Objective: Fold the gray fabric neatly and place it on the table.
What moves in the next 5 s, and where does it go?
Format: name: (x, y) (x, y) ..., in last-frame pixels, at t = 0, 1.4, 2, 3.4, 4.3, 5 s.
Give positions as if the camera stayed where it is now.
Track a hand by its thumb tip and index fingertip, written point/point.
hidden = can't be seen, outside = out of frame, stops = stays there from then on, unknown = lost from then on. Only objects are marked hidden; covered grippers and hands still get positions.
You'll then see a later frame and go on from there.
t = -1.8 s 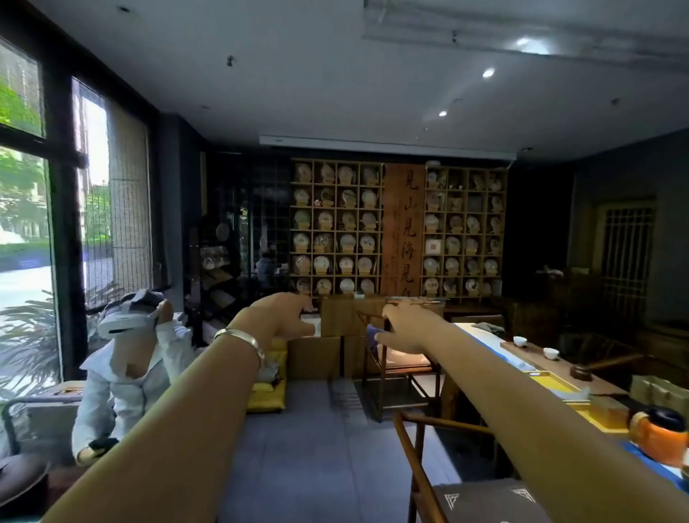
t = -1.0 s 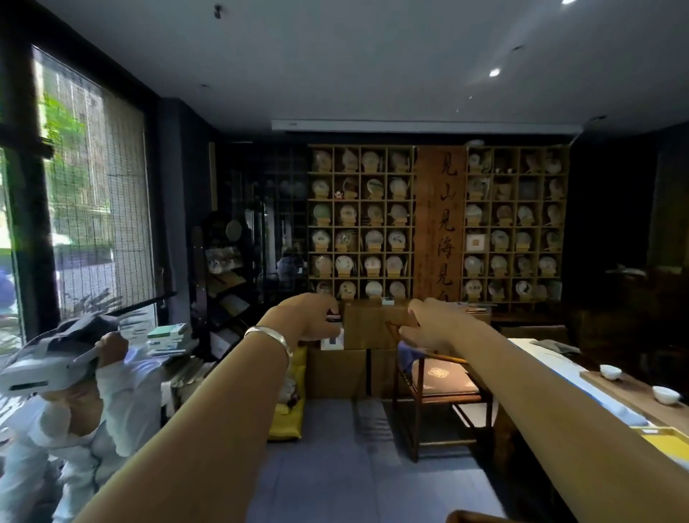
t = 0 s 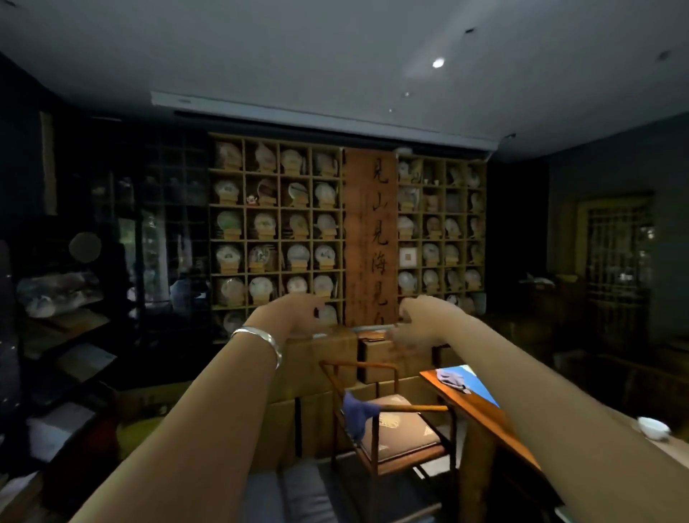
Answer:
gray cloth with scalloped edges: (635, 466) (635, 466) (635, 466) (635, 466) (630, 472) (618, 450)
left hand: (331, 326)/(322, 308) (540, 290)/(545, 286) (584, 300)/(593, 294) (630, 419)/(639, 421) (636, 461)/(643, 463) (612, 438)/(609, 435)
right hand: (382, 334)/(397, 317) (569, 294)/(589, 291) (606, 300)/(629, 292) (639, 422)/(652, 425) (610, 459)/(628, 475) (636, 465)/(637, 467)

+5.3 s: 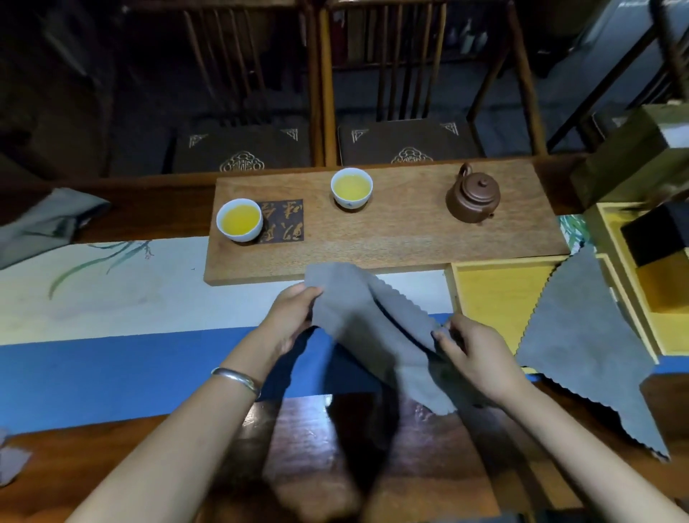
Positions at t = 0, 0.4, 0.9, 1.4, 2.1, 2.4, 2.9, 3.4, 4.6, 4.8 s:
gray cloth with scalloped edges: (379, 332) (383, 297) (352, 317) (337, 404) (335, 386) (334, 383) (338, 380) (340, 381) (342, 391) (341, 388)
left hand: (321, 288)/(328, 291) (282, 232)/(295, 241) (231, 301)/(247, 303) (246, 412)/(258, 419) (260, 361)/(254, 382) (261, 353)/(254, 374) (262, 353)/(257, 363) (256, 439)/(249, 423) (256, 395)/(253, 406) (257, 380)/(254, 393)
right hand: (438, 331)/(451, 345) (480, 247)/(481, 258) (466, 300)/(474, 307) (436, 409)/(436, 415) (405, 346)/(409, 350) (404, 336)/(408, 345) (410, 332)/(423, 338) (422, 431)/(429, 413) (424, 383)/(425, 389) (419, 366)/(422, 375)

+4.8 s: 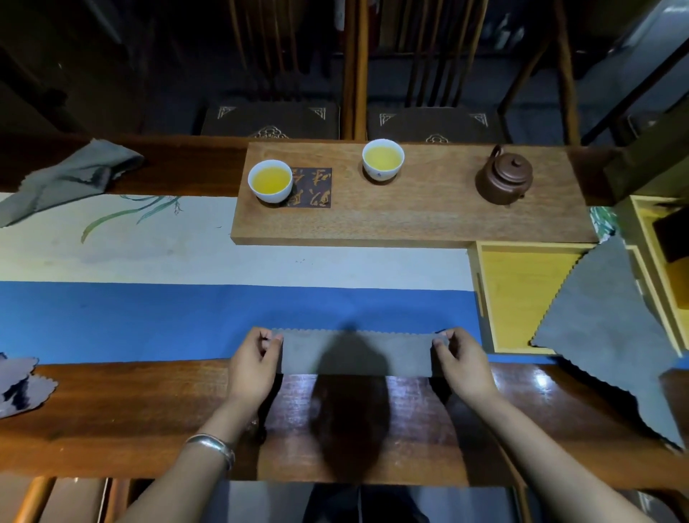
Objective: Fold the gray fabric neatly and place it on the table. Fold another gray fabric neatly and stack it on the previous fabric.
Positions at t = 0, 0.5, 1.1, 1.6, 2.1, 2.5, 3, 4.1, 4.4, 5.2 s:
gray cloth with scalloped edges: (356, 353) (357, 353) (355, 353) (356, 352) (405, 339) (416, 342) (408, 356) (433, 267) (438, 258) (440, 265)
left hand: (277, 335)/(273, 347) (279, 328)/(276, 342) (255, 365)/(259, 380) (294, 351)/(281, 362) (400, 355)/(389, 344) (420, 376)/(427, 363) (380, 351)/(363, 349) (407, 265)/(395, 279) (407, 256)/(398, 264) (459, 276)/(454, 277)
right hand: (437, 337)/(439, 345) (437, 336)/(445, 347) (443, 348)/(440, 347) (372, 353)/(370, 347) (400, 318)/(368, 334) (431, 350)/(434, 366) (445, 361)/(454, 377) (468, 267)/(484, 282) (472, 258)/(489, 276) (503, 270)/(512, 278)

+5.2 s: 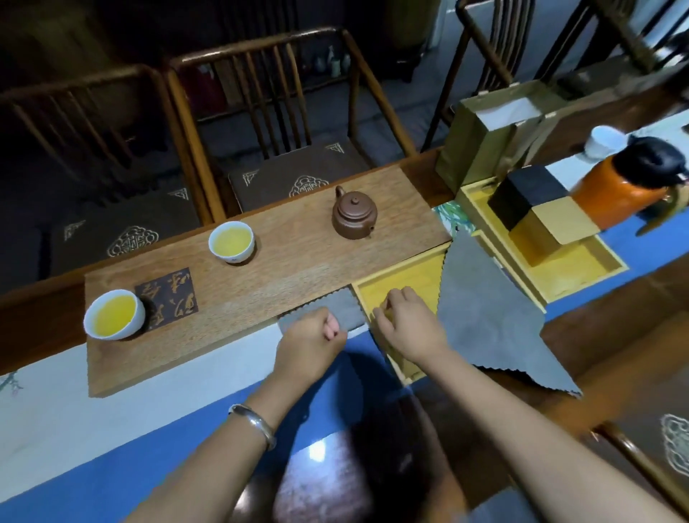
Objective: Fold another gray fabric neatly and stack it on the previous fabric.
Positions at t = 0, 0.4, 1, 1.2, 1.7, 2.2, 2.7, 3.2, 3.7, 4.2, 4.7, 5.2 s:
gray cloth with scalloped edges: (490, 313) (490, 313) (499, 312) (499, 310) (470, 309) (327, 289) (163, 427) outside outside (263, 512) (263, 512) (259, 516)
left hand: (339, 334)/(334, 338) (459, 364)/(451, 355) (488, 373)/(481, 347) (470, 349)/(470, 341) (406, 286)/(399, 296) (179, 298)/(181, 316) outside outside outside (166, 499)/(163, 504) (163, 495)/(151, 510) outside
right hand: (377, 308)/(390, 310) (515, 358)/(533, 359) (547, 401)/(557, 390) (569, 391)/(574, 391) (545, 291)/(544, 290) (412, 212)/(410, 206) (251, 337)/(255, 329) outside (333, 462)/(333, 468) (331, 431)/(332, 438) (328, 430)/(339, 430) (361, 506)/(370, 501)

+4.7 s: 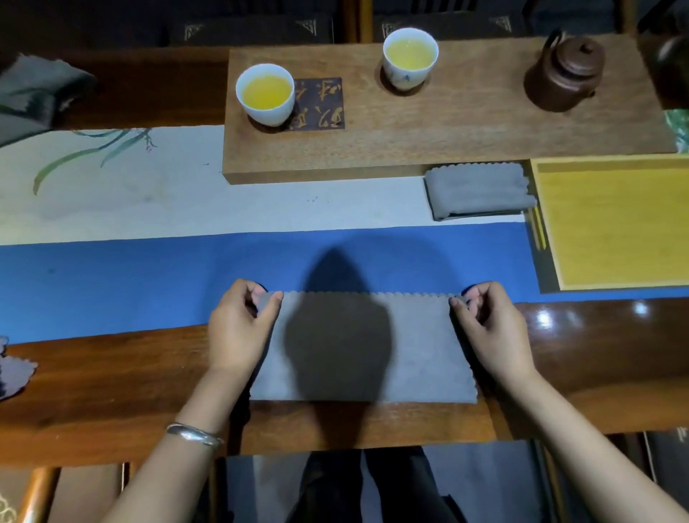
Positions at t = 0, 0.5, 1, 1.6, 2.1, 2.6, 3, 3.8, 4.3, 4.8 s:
gray cloth with scalloped edges: (364, 347) (365, 347) (363, 344) (365, 325) (357, 318) (362, 321) (364, 319) (419, 308) (422, 323) (431, 315)
left hand: (275, 293)/(263, 301) (253, 377)/(234, 390) (266, 402)/(273, 383) (266, 309)/(260, 319) (250, 291)/(244, 309) (259, 325)/(257, 334) (282, 317)/(258, 309) (435, 342)/(431, 314) (392, 324)/(372, 308) (411, 321)/(406, 302)
right hand: (455, 301)/(468, 305) (488, 378)/(497, 379) (454, 403)/(455, 383) (461, 315)/(467, 328) (455, 301)/(464, 311) (393, 350)/(386, 339) (368, 335)/(370, 313) (449, 314)/(444, 320) (457, 334)/(480, 333) (461, 324)/(472, 338)

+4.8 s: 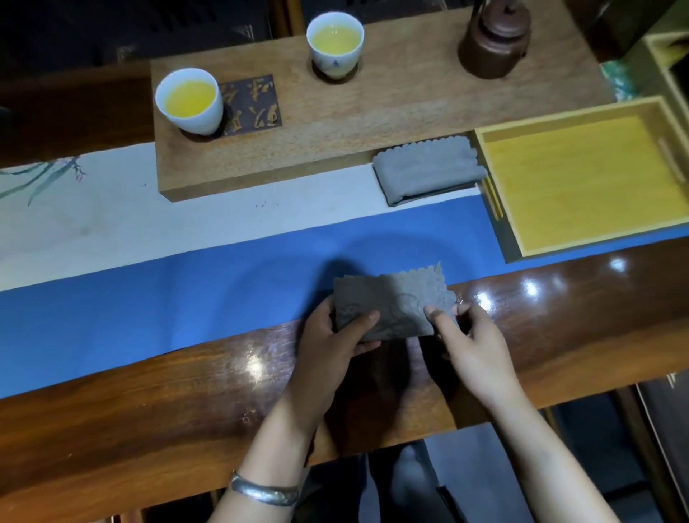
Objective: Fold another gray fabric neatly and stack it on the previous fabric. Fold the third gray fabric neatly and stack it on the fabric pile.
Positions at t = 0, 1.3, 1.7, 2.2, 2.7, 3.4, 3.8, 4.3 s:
gray cloth with scalloped edges: (392, 304) (430, 162) (433, 156) stops
left hand: (375, 313)/(367, 294) (394, 165)/(377, 172) (375, 206)/(365, 201) (18, 296)/(4, 285) outside outside outside outside
right hand: (427, 307)/(442, 320) (462, 163)/(494, 162) (484, 162)/(497, 168) (196, 204)/(212, 180) outside outside outside outside

